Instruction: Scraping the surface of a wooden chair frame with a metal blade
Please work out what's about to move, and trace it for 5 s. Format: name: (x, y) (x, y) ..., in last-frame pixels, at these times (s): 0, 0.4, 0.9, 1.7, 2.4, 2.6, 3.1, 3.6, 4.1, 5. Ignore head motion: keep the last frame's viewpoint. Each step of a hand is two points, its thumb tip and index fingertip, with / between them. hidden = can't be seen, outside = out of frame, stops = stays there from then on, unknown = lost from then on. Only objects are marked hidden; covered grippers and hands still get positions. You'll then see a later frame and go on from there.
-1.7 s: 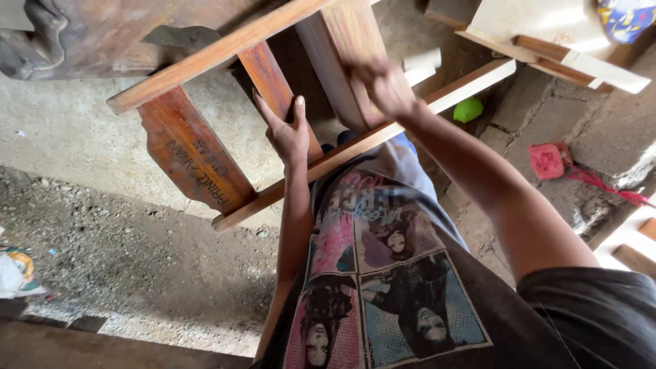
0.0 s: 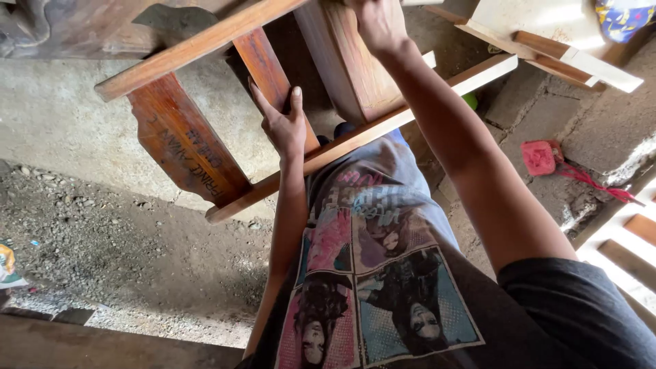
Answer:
small wooden chair: (305, 84) (305, 82) (306, 82) (304, 81) (301, 81) (300, 77) (306, 70) (299, 69) (296, 75) (298, 81)
knife with pale wooden handle: hidden (396, 72) (403, 93) (390, 35) (391, 14) (400, 67) (392, 31) outside (401, 33) (402, 31)
left hand: (295, 89)/(250, 84) (292, 92)/(247, 84) (293, 91)/(247, 83) (292, 91)/(247, 86) (291, 89)/(246, 83) (289, 87)/(243, 78) (292, 82)/(248, 75) (287, 84)/(242, 76) (284, 84)/(232, 73) (285, 95)/(237, 86)

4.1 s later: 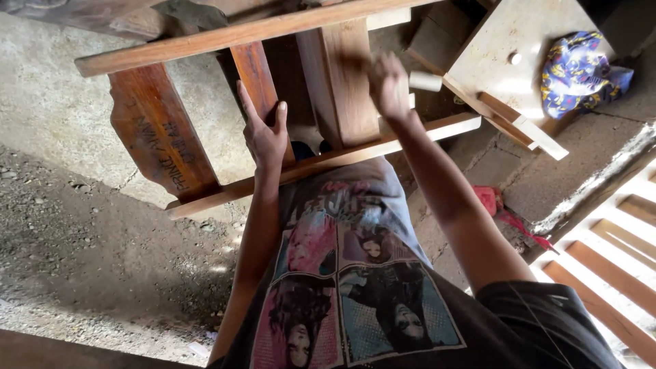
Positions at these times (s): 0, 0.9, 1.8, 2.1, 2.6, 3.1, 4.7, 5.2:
small wooden chair: (297, 92) (296, 98) (290, 98) (287, 98) (293, 97) (297, 100) (292, 105) (319, 99)
knife with pale wooden handle: (395, 75) (395, 73) (390, 128) (389, 30) (405, 131) (472, 147) (444, 142) (395, 71)
left hand: (284, 98)/(235, 78) (281, 108)/(236, 90) (276, 106)/(233, 90) (274, 105)/(230, 90) (277, 104)/(233, 88) (276, 105)/(223, 73) (292, 55)/(271, 22) (283, 49)/(250, 26)
right hand: (365, 74)/(366, 78) (384, 78)/(375, 80) (376, 128)/(373, 131) (367, 28)/(361, 36) (391, 128)/(381, 131) (483, 127)/(481, 126) (461, 126)/(457, 122) (389, 69)/(388, 75)

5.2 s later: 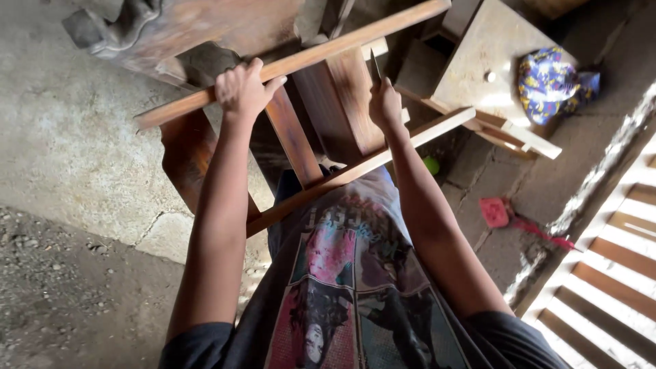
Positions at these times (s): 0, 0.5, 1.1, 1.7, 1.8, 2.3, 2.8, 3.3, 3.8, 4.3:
small wooden chair: (320, 118) (310, 120) (305, 124) (307, 123) (307, 124) (307, 120) (311, 124) (333, 121) (342, 121) (330, 125)
knife with pale wooden handle: (381, 87) (365, 85) (340, 94) (346, 90) (351, 88) (339, 102) (297, 90) (300, 79) (303, 80) (286, 95)
left hand: (286, 80)/(257, 65) (279, 83)/(252, 68) (280, 80)/(253, 67) (281, 82)/(253, 67) (281, 82)/(253, 68) (300, 85)/(289, 74) (307, 87)/(307, 78) (325, 67)/(316, 69) (333, 71)/(317, 68) (320, 85)/(304, 85)
right hand: (376, 86)/(376, 92) (363, 88)/(362, 92) (339, 90)/(342, 100) (346, 87)/(349, 98) (346, 87)/(350, 98) (340, 92)/(329, 96) (486, 117)/(485, 121) (469, 108)/(450, 118) (468, 112)/(451, 121) (459, 107)/(449, 111)

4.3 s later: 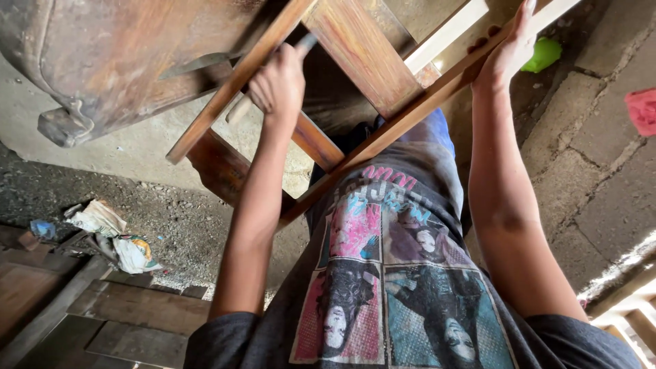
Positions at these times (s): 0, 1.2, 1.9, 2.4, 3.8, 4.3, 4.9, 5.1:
small wooden chair: (338, 90) (336, 92) (337, 90) (336, 88) (332, 92) (316, 91) (310, 103) (311, 100)
knife with pale wooden handle: (272, 78) (274, 83) (271, 74) (276, 78) (284, 93) (289, 100) (286, 87) (286, 84)
left hand: (307, 49)/(290, 55) (305, 54)/(288, 64) (296, 43)/(287, 57) (301, 52)/(287, 60) (311, 65)/(295, 68) (313, 72)/(300, 68) (305, 56)/(290, 51) (313, 59)/(298, 50)
right hand: (529, 2)/(518, 8) (527, 6)/(511, 17) (533, 23)/(508, 31) (536, 21)/(513, 34) (529, 22)/(524, 14) (414, 98)/(418, 97) (355, 144)/(352, 150) (357, 142)/(358, 154)

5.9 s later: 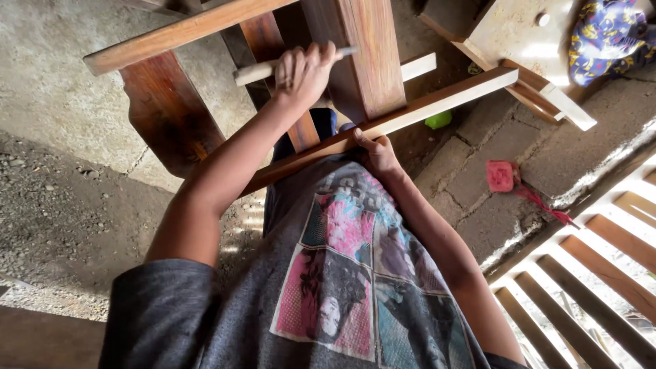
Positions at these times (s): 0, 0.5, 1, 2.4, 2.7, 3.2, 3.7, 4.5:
small wooden chair: (323, 77) (320, 79) (325, 79) (329, 80) (337, 78) (343, 76) (342, 67) (336, 65)
knife with pale wooden handle: (295, 65) (273, 36) (285, 44) (296, 62) (302, 66) (301, 50) (322, 78) (308, 68)
left hand: (332, 52)/(321, 39) (312, 25)/(305, 17) (315, 34)/(314, 16) (331, 49)/(321, 34) (339, 51)/(327, 41) (343, 31)/(323, 36) (360, 63)/(345, 57) (348, 62)/(334, 48)

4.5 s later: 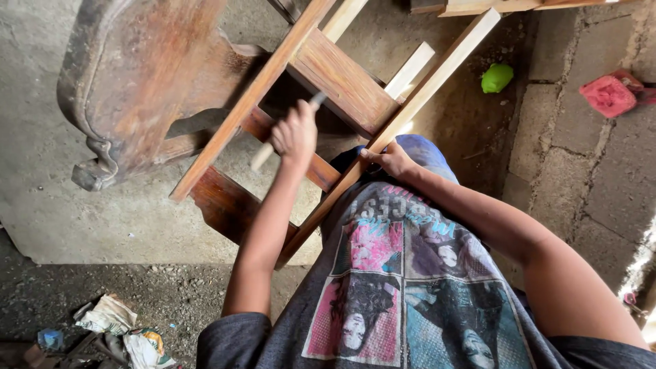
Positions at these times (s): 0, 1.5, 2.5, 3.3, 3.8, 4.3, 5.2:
knife with pale wooden handle: (289, 130) (284, 126) (305, 136) (317, 143) (294, 143) (289, 132) (282, 126)
left hand: (316, 107)/(300, 105) (313, 103)/(299, 106) (328, 114)/(315, 113) (342, 122)/(326, 122) (330, 112)/(313, 127) (319, 100)/(305, 116) (314, 93)/(299, 110)

